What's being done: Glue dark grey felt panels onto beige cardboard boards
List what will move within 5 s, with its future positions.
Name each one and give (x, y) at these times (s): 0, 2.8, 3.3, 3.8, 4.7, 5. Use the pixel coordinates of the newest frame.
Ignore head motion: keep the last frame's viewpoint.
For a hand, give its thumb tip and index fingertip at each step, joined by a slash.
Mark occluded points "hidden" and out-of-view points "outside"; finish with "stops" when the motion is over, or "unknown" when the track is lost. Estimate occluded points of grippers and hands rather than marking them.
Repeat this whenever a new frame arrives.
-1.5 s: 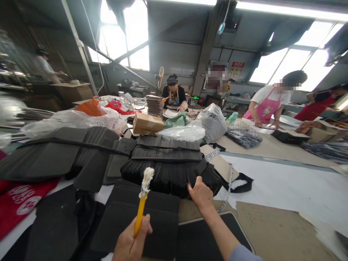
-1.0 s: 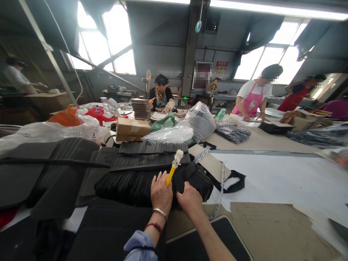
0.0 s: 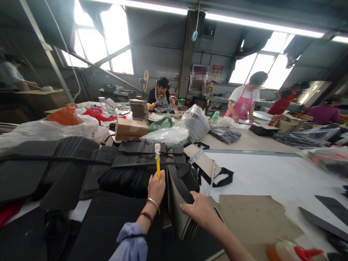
yellow-handled glue brush: (158, 161) hidden hidden outside outside outside
stack of beige cardboard boards: (182, 199) hidden hidden outside outside outside

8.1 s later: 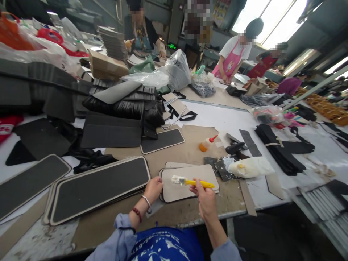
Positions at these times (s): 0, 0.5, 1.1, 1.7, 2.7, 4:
yellow-handled glue brush: (193, 183) (218, 175) (182, 199) (191, 189) (219, 182) (211, 192)
right hand: (196, 181)/(195, 179) (220, 175)/(218, 174) (185, 201)/(181, 196) (190, 189)/(188, 186) (219, 183)/(215, 180) (210, 193)/(209, 190)

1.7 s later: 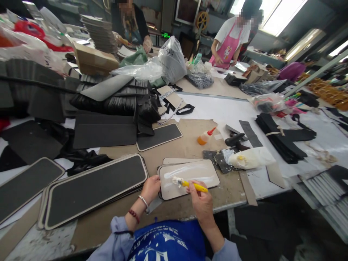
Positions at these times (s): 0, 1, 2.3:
yellow-handled glue brush: (189, 185) (217, 177) (210, 186)
right hand: (188, 185)/(186, 182) (217, 177)/(214, 174) (209, 188)/(208, 185)

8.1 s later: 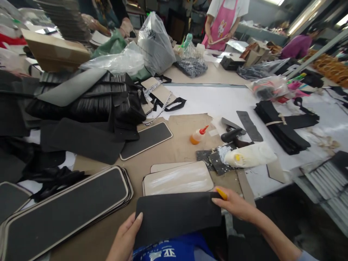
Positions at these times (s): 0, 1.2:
yellow-handled glue brush: (221, 194) (205, 168)
dark grey felt panel: (178, 216) (178, 184)
left hand: (144, 212)/(150, 208) (150, 189)/(145, 194)
right hand: (215, 197)/(216, 199) (203, 168)/(205, 170)

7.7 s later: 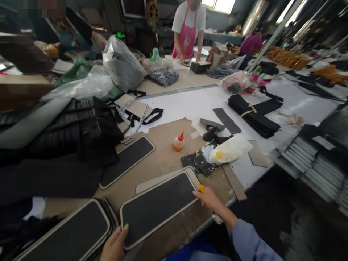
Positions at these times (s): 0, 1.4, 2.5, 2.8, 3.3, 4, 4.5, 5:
yellow-handled glue brush: (201, 188) (199, 186) (164, 201) (104, 224) (157, 201) (194, 182) (176, 213) (151, 238)
beige cardboard board: (160, 207) (162, 204) (122, 221) outside outside stops
dark grey felt panel: (160, 206) (162, 204) (122, 220) outside outside stops
left hand: (132, 227)/(133, 225) (132, 221)/(134, 222) outside outside (116, 253)/(118, 251) (137, 223)/(132, 228) (137, 225)/(131, 233) (130, 228)/(132, 229)
right hand: (194, 192)/(197, 195) (193, 191)/(197, 195) (144, 211)/(155, 213) (88, 236)/(102, 236) (159, 189)/(154, 197) (188, 179)/(189, 181) (175, 210)/(171, 210) (148, 238)/(142, 236)

